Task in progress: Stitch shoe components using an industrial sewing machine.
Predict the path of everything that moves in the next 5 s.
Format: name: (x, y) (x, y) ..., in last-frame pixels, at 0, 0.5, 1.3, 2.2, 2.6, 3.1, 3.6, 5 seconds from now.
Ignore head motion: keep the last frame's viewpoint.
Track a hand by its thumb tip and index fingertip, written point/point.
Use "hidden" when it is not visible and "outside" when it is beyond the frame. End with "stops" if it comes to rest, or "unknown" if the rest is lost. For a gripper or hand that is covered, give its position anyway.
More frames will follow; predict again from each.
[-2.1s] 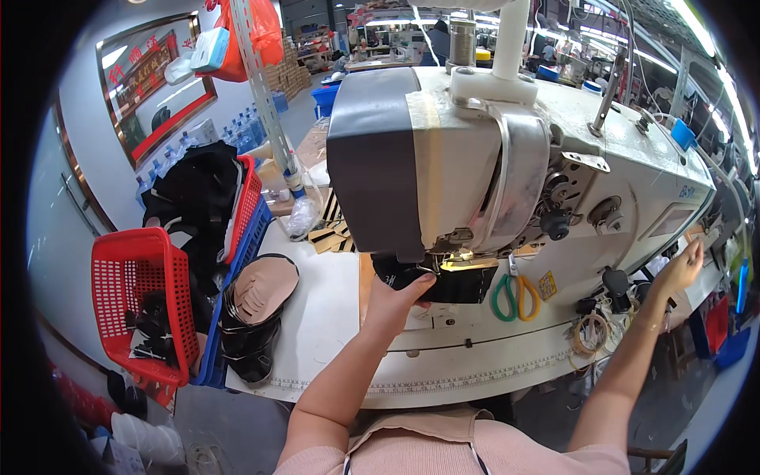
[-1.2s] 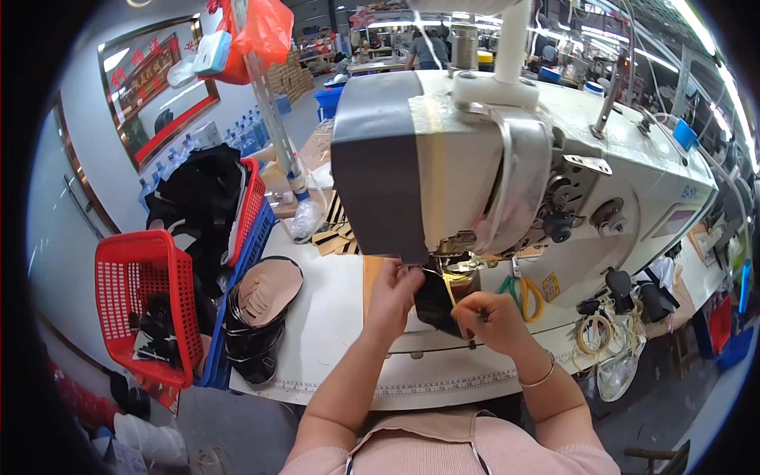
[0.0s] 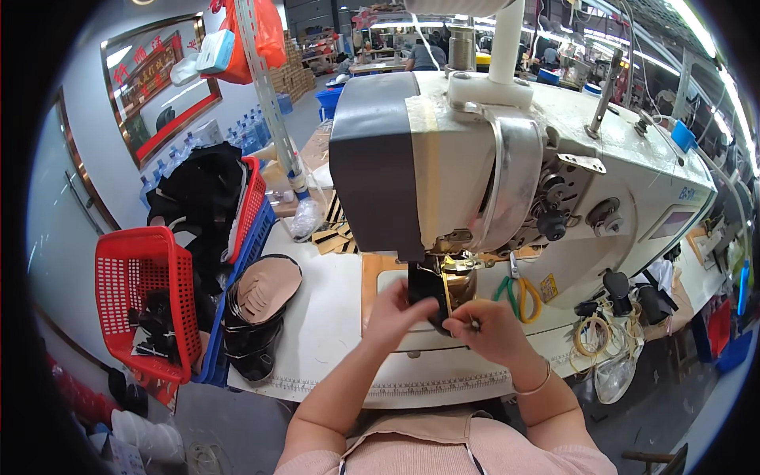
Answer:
black patent shoe upper with beige lining: (430, 294) (428, 292) (428, 294) (428, 294) (430, 300) (433, 305) (430, 305) (436, 310)
small metal thread snips: (471, 324) (470, 312) (471, 324) (467, 306) (470, 307) (489, 307) (449, 301) (488, 308)
left hand: (436, 305)/(428, 286) (435, 300)/(428, 281) (434, 313)/(424, 294) (422, 275)/(420, 265) (430, 304)/(429, 293) (429, 298)/(426, 285) (429, 298)/(428, 287) (421, 267)/(419, 254)
right hand: (449, 321)/(455, 319) (446, 310)/(451, 310) (446, 317)/(450, 317) (444, 303)/(446, 297) (444, 310)/(444, 312) (460, 307)/(472, 289) (455, 307)/(458, 292) (467, 294)/(471, 297)

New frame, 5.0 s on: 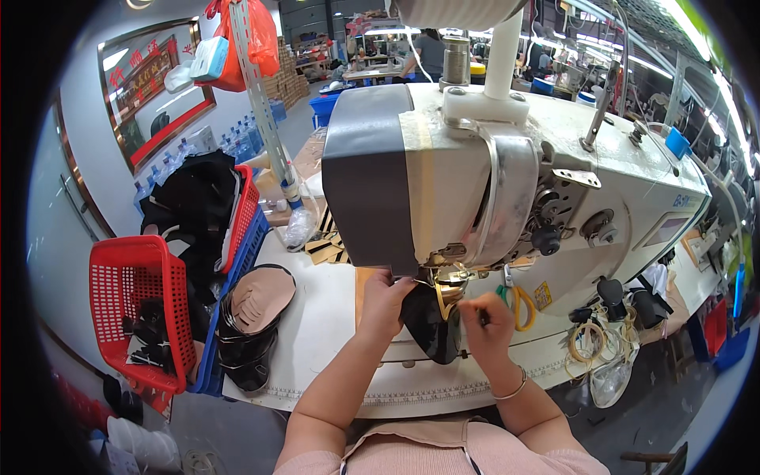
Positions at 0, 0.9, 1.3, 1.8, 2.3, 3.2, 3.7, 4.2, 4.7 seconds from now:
black patent shoe upper with beige lining: (431, 321) (441, 302) (420, 275) (332, 260) stops
black patent shoe upper with beige lining: (261, 297) (261, 297) (261, 297) (267, 292) (283, 293) (275, 286) (286, 289) (286, 273) (422, 389)
small metal thread snips: (482, 317) (481, 342) (481, 334) (482, 326) (482, 319) (464, 375) (440, 385) (436, 387) hidden
left hand: (415, 277)/(413, 264) (447, 305)/(450, 310) (358, 311)/(356, 300) (280, 306)/(274, 305) (326, 299)/(332, 283) (281, 302)/(279, 301) (295, 304)/(292, 304) (263, 267)/(263, 270) (409, 344)/(411, 351)
right hand: (461, 303)/(466, 306) (479, 331)/(479, 308) (483, 252)/(485, 247) (465, 266)/(476, 264) (468, 317)/(471, 313) (464, 374)/(458, 366) (434, 386)/(433, 380) (430, 386)/(428, 380) (461, 345)/(462, 326)

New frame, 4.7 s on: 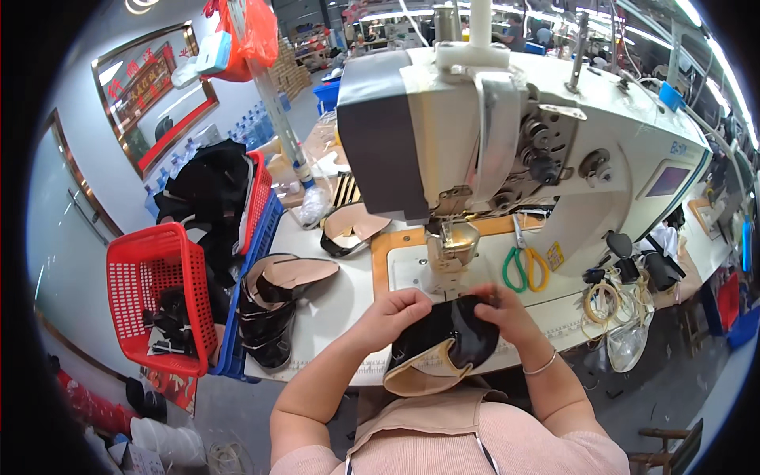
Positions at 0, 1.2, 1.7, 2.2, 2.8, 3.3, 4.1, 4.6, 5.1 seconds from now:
black patent shoe upper with beige lining: (442, 342) (447, 259) (438, 256) (441, 256) (440, 253) (436, 258) (440, 259) (440, 262) (444, 270)
small metal thread snips: hidden (484, 256) (470, 267) (471, 270) (487, 292) (475, 310) (477, 276) (481, 293) (479, 282)
left hand: (427, 306)/(429, 314) (439, 247)/(435, 236) (438, 250)/(435, 239) (437, 245)/(435, 236) (447, 287)/(436, 265) (443, 278)/(430, 262) (430, 247)/(427, 239) (443, 283)/(441, 274) (439, 259)/(436, 252)
right hand: (478, 306)/(478, 288) (471, 246)/(472, 233) (467, 256)/(457, 237) (474, 256)/(461, 238) (467, 278)/(474, 271) (456, 293)/(464, 291) (454, 271)/(458, 274) (457, 287)/(462, 284) (457, 275)/(465, 266)

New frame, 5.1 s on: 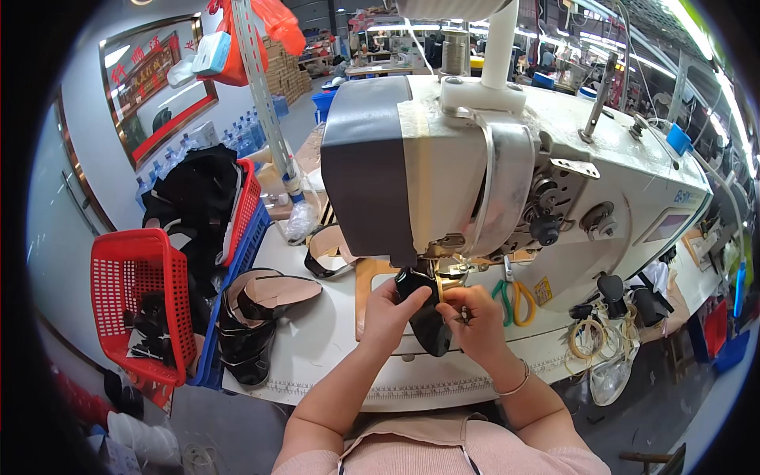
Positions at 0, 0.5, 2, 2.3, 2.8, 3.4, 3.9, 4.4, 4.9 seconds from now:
black patent shoe upper with beige lining: (427, 311) (431, 318) (445, 328) (445, 321) (446, 316) (439, 313) (435, 311) (430, 308) (437, 309)
small metal thread snips: (463, 316) (472, 312) (484, 299) (485, 288) (506, 283) (463, 305) (454, 311) hidden hidden
left hand: (424, 291)/(421, 283) (422, 296)/(417, 285) (433, 312)/(427, 304) (430, 299)/(424, 291) (427, 297)/(417, 287) (426, 281)/(418, 270) (428, 288)/(422, 268) stops
right hand: (441, 308)/(450, 299) (449, 301)/(461, 298) (459, 310)/(470, 296) (459, 296)/(472, 277) (471, 281)/(476, 271) (450, 291)/(448, 272) (448, 296)/(451, 276) (552, 302)/(551, 292) (710, 203)/(705, 199)

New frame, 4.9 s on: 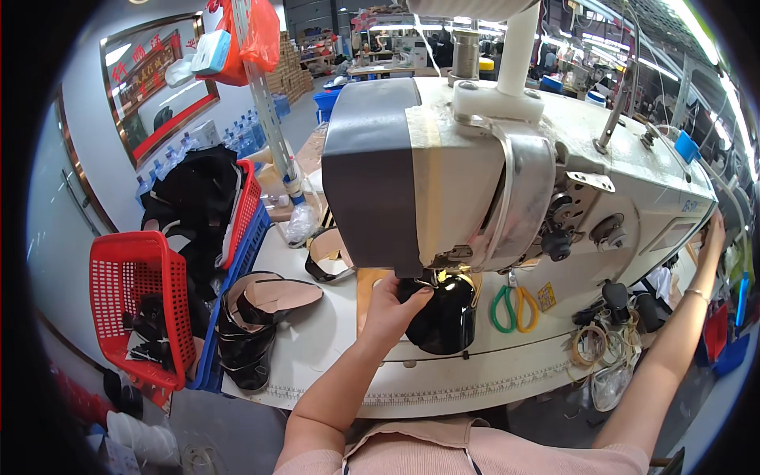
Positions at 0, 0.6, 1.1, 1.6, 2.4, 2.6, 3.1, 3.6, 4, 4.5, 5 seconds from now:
black patent shoe upper with beige lining: (441, 315) (443, 316) (442, 314) (440, 316) (425, 318) (427, 314) (418, 306) (437, 308) (442, 314) (446, 314) (448, 307)
small metal thread snips: hidden hidden hidden (476, 312) (458, 323) (459, 323) (464, 318) (453, 326) (484, 320) (483, 325) (494, 302)
left hand: (430, 292)/(427, 278) (431, 294)/(426, 274) (430, 291)/(424, 273) (432, 290)/(427, 273) (423, 284)/(424, 265) (415, 294)/(420, 277) (393, 296)/(391, 280) (434, 318)/(430, 292) (422, 302)/(429, 292) stops
right hand: (714, 208)/(709, 204) (712, 214)/(706, 210) (677, 264)/(681, 256) (465, 297)/(462, 278) (455, 304)/(458, 286) (454, 304)/(459, 287) (480, 301)/(456, 280) (467, 311)/(454, 285) (460, 313)/(497, 270) (465, 318)/(487, 297) (474, 293)/(494, 283)

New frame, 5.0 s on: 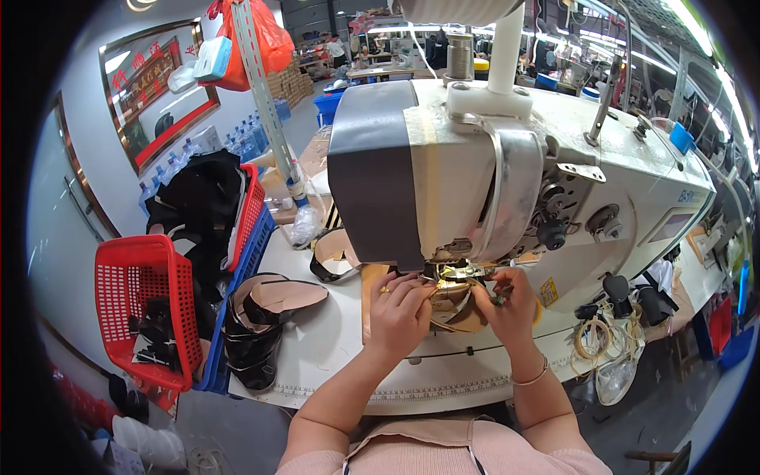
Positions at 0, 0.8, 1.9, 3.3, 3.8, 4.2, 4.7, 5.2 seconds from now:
black patent shoe upper with beige lining: (451, 304) (410, 301) (423, 299) (419, 299) (421, 290) (429, 287) (441, 300) (445, 304)
small metal thread snips: (496, 298) (456, 333) hidden (476, 313) (457, 327) (440, 338) (476, 323) (502, 305)
left hand: (422, 296)/(430, 289) (399, 296)/(399, 277) (417, 301)/(405, 286) (429, 306)/(417, 291) (419, 296)/(412, 272) (422, 287)/(415, 270) (433, 290)/(420, 268) (437, 312)/(427, 297)
right hand: (477, 290)/(497, 280) (447, 314)/(446, 298) (488, 310)/(476, 293) (478, 293)/(462, 281) (474, 305)/(461, 286) (457, 320)/(450, 296) (467, 306)/(471, 298) (477, 311)/(477, 291)

